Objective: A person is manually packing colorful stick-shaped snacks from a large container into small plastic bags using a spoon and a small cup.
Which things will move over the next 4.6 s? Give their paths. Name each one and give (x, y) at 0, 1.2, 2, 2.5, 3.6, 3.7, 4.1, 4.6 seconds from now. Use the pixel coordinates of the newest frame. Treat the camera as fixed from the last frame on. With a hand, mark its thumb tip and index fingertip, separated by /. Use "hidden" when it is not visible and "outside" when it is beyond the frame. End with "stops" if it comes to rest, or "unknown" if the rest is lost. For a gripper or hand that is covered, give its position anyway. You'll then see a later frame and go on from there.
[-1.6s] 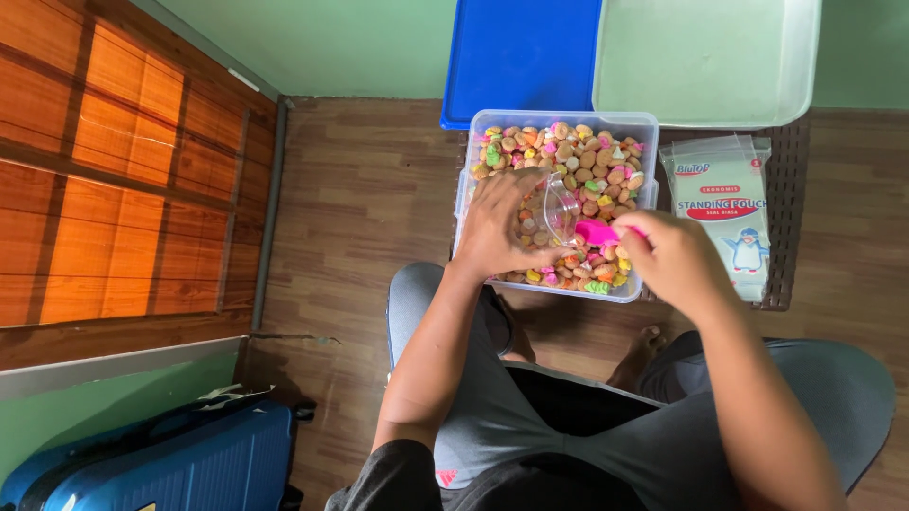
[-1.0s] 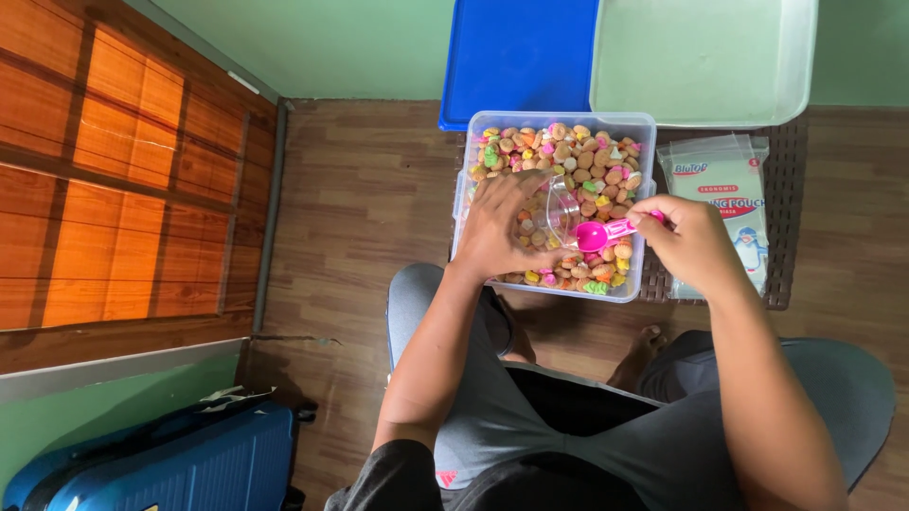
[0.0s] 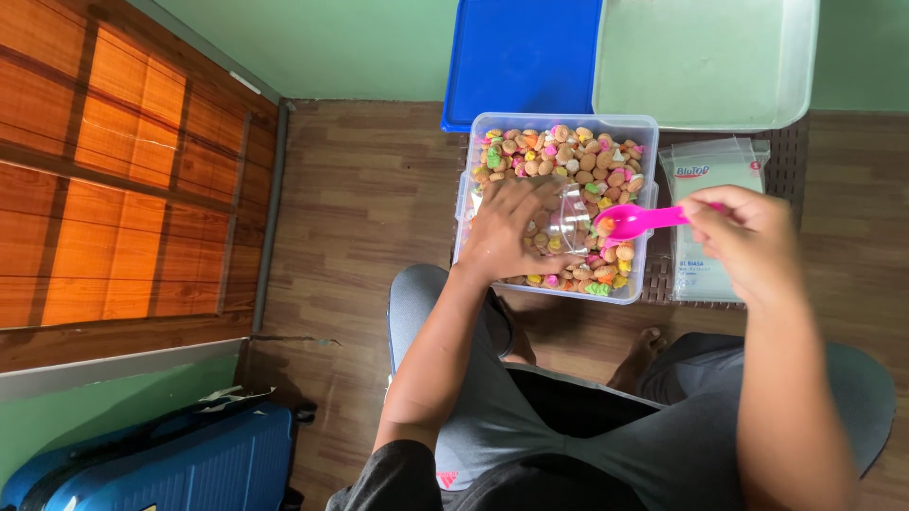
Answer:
pink plastic measuring spoon: (648, 219) (604, 235) (644, 195) (612, 242) (613, 235) stops
small clear zip pouch: (547, 219) (553, 223) (510, 183) (526, 196) (584, 204) stops
left hand: (579, 262)/(564, 184) (588, 267)/(576, 190) (546, 217)/(494, 144) (508, 197)/(491, 135) (578, 224)/(581, 183) (584, 227)/(587, 193) (591, 243)/(596, 203) (601, 259)/(597, 206)
right hand: (689, 207)/(682, 204) (620, 236)/(618, 229) (676, 199)/(672, 184) (636, 236)/(630, 216) (611, 233)/(606, 222) (623, 230)/(621, 217) stops

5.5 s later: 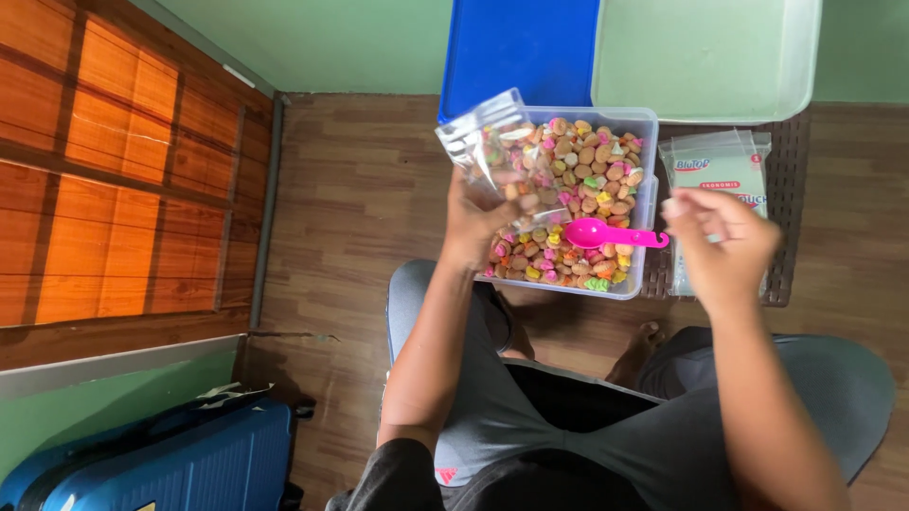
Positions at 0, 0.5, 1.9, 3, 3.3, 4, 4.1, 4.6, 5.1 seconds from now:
pink plastic measuring spoon: (614, 236) (614, 236) (607, 222) (591, 231) (591, 234) (576, 237) (573, 235) (569, 232) (619, 199)
small clear zip pouch: (503, 163) (539, 189) (514, 180) (508, 181) (507, 182) (498, 184) (498, 181) (498, 182) (517, 192)
yellow iced biscuit: hidden hidden hidden (535, 232) (535, 232) (535, 232) (535, 232) (534, 233) (573, 195)
left hand: (528, 206)/(487, 150) (552, 230)/(532, 175) (524, 221)/(514, 123) (535, 229)/(512, 137) (530, 228)/(513, 139) (526, 227)/(507, 142) (526, 224)/(505, 138) (525, 225)/(504, 139) (535, 228)/(535, 150)
right hand: (672, 202)/(677, 192) (576, 250)/(583, 220) (644, 226)/(645, 211) (629, 225)/(626, 220) (626, 224)/(625, 221) (615, 229)/(612, 223) (610, 230)/(608, 222) (611, 225)/(607, 219) (678, 200)/(681, 189)

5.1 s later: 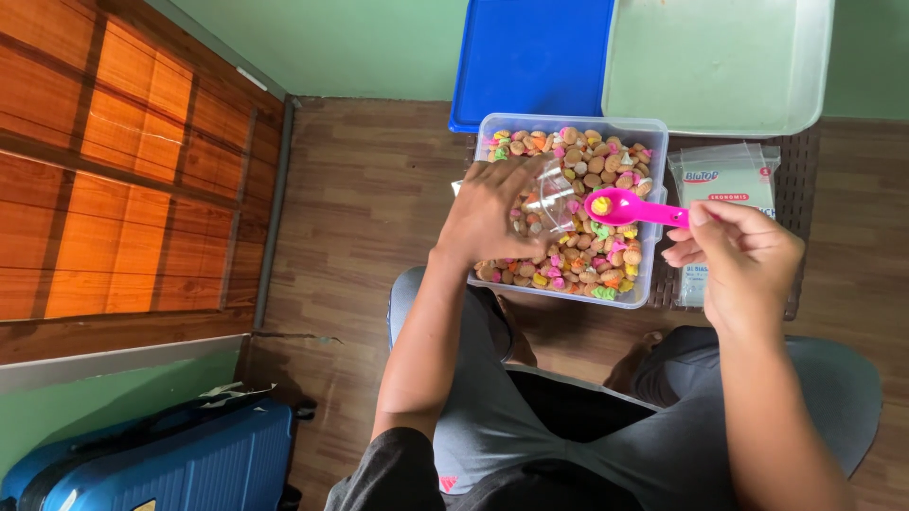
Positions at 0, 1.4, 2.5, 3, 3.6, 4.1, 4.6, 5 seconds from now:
pink plastic measuring spoon: (639, 210) (608, 237) (602, 235) (618, 230) (629, 231) (618, 236) (610, 226) (611, 229)
small clear zip pouch: (533, 200) (579, 245) (576, 229) (577, 228) (580, 228) (585, 229) (592, 215) (591, 228)
yellow iced biscuit: (601, 206) (584, 242) (594, 240) (614, 237) (629, 236) (622, 240) (610, 227) hidden
left hand: (550, 237)/(551, 159) (587, 212)/(606, 196) (566, 200)/(580, 197) (564, 199)/(577, 200) (565, 202)/(579, 201) (567, 200)/(579, 198) (614, 277)/(597, 171) (594, 258)/(610, 187)
right hand: (695, 212)/(697, 202) (649, 224)/(651, 207) (639, 236)/(637, 215) (663, 231)/(664, 220) (689, 234)/(676, 226) (658, 228)/(663, 213) (659, 218)/(668, 207) (665, 213)/(654, 224)

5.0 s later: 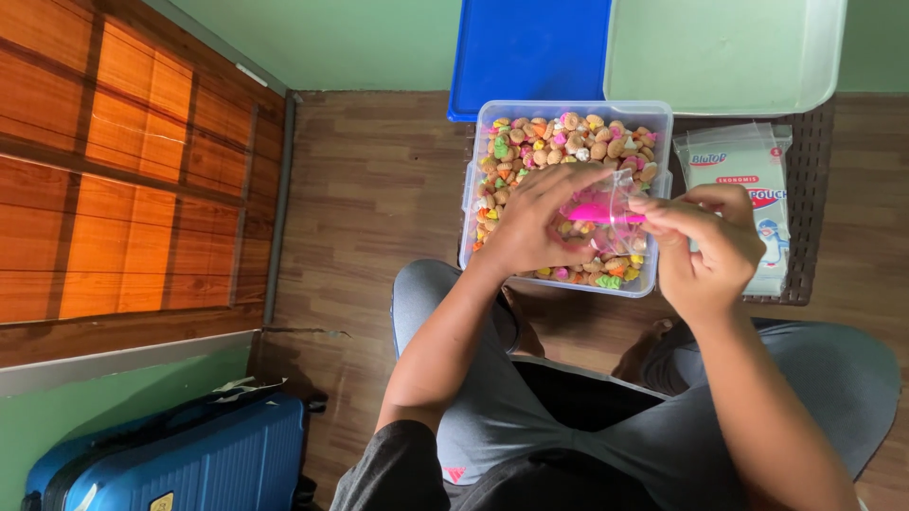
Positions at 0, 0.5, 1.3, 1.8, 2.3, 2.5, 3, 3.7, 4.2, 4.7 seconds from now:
pink plastic measuring spoon: (608, 216) (624, 225) (705, 189) (664, 192) (651, 188) (643, 204) (627, 205) (605, 188) (601, 196) (620, 195)
small clear zip pouch: (589, 216) (589, 222) (549, 190) (478, 166) (489, 169) (491, 167) (499, 163) (526, 171) (526, 173) (532, 177)
left hand: (593, 247)/(607, 172) (596, 242)/(611, 177) (547, 223)/(562, 142) (414, 166)/(506, 110) (458, 186)/(512, 110) (474, 181)/(508, 111) (527, 200)/(502, 126) (544, 212)/(530, 153) (547, 211)/(533, 146) (555, 216)/(546, 143)
right hand: (663, 198)/(652, 209) (703, 212)/(690, 237) (799, 193)/(800, 190) (732, 181)/(740, 179) (696, 182)/(702, 182) (686, 189)/(693, 183) (664, 197)/(672, 194) (634, 198)/(632, 198) (633, 184)/(635, 175) (666, 175)/(674, 166)

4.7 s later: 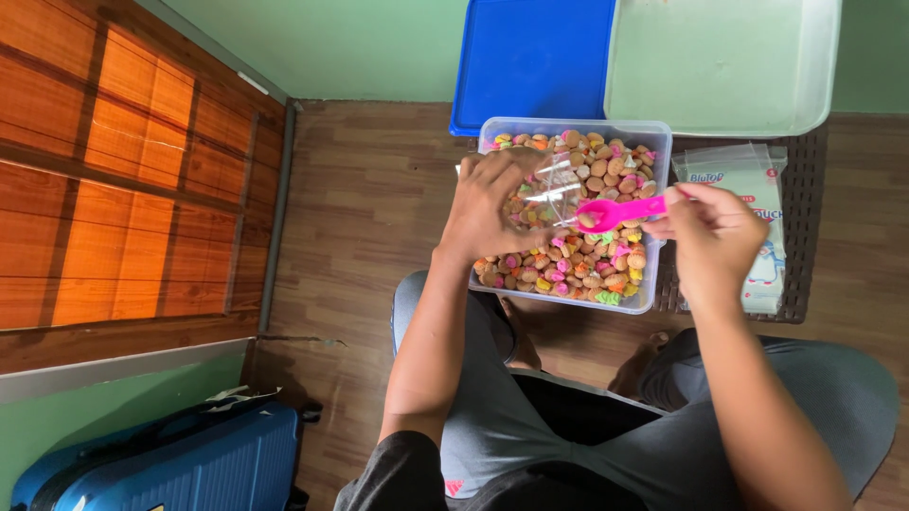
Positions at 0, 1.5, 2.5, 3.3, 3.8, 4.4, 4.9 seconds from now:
pink plastic measuring spoon: (622, 212) (639, 229) (694, 228) (670, 209) (643, 215) stops
small clear zip pouch: (537, 193) (591, 234) (550, 217) (480, 186) (490, 176) (499, 183) (501, 185)
pink iced biscuit: (588, 219) hidden (556, 231) (498, 201) (505, 187) (516, 193) (516, 192)
left hand: (559, 233)/(551, 161) (608, 282)/(619, 200) (554, 239)/(593, 181) (425, 174)/(502, 133) (458, 178)/(505, 116) (487, 204)/(512, 121) (503, 211)/(511, 130)
right hand: (668, 193)/(676, 185) (675, 216)/(692, 212) (774, 252)/(797, 259) (725, 211)/(742, 220) (693, 208)/(699, 206) (674, 210)/(681, 205) (676, 215)/(680, 206)

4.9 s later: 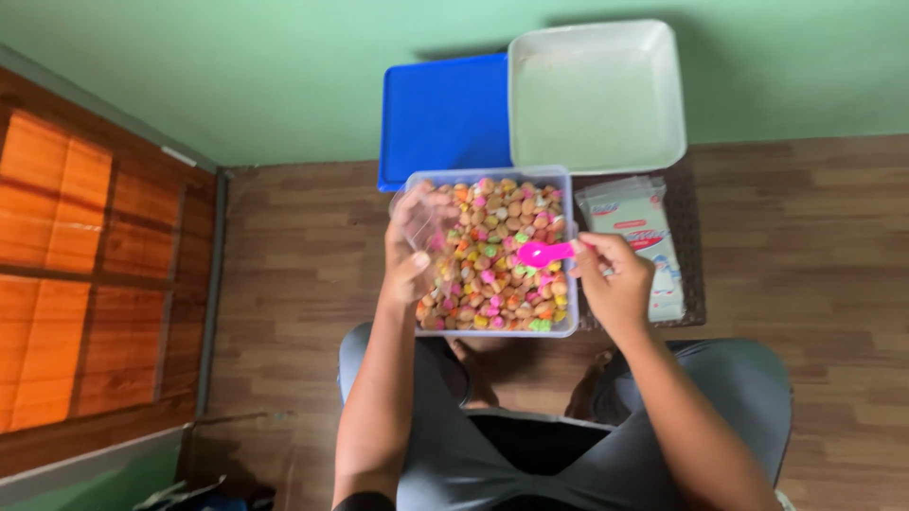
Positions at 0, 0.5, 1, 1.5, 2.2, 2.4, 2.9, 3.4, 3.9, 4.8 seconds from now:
pink plastic measuring spoon: (550, 253) (560, 244) (558, 240) (543, 246) (529, 252) (524, 256) (529, 254) (571, 232) (578, 229) (587, 237)
small clear zip pouch: (423, 236) (462, 244) (466, 243) (471, 241) (474, 243) (468, 242) (447, 236) (440, 246) (419, 241) (492, 243)
pink iced biscuit: (436, 241) hidden hidden hidden hidden hidden hidden (446, 257) (432, 253) hidden
green iced biscuit: hidden hidden hidden hidden hidden hidden (502, 260) (537, 236) (543, 230) (544, 232)
left hand: (427, 260)/(426, 186) (493, 283)/(460, 209) (491, 278)/(465, 209) (488, 276)/(474, 213) (494, 280)/(480, 211) (492, 280)/(475, 203) (466, 259)/(459, 192) (403, 241)/(464, 200) (372, 234)/(434, 190) (516, 280)/(494, 204)
right hand: (581, 245)/(582, 238) (595, 239)/(595, 232) (588, 238)/(593, 232) (577, 238)/(581, 234) (551, 246)/(553, 242) (548, 245)/(551, 242) (568, 238)/(570, 237) (618, 219)/(620, 215) (628, 217)/(630, 215) (650, 238)/(655, 236)

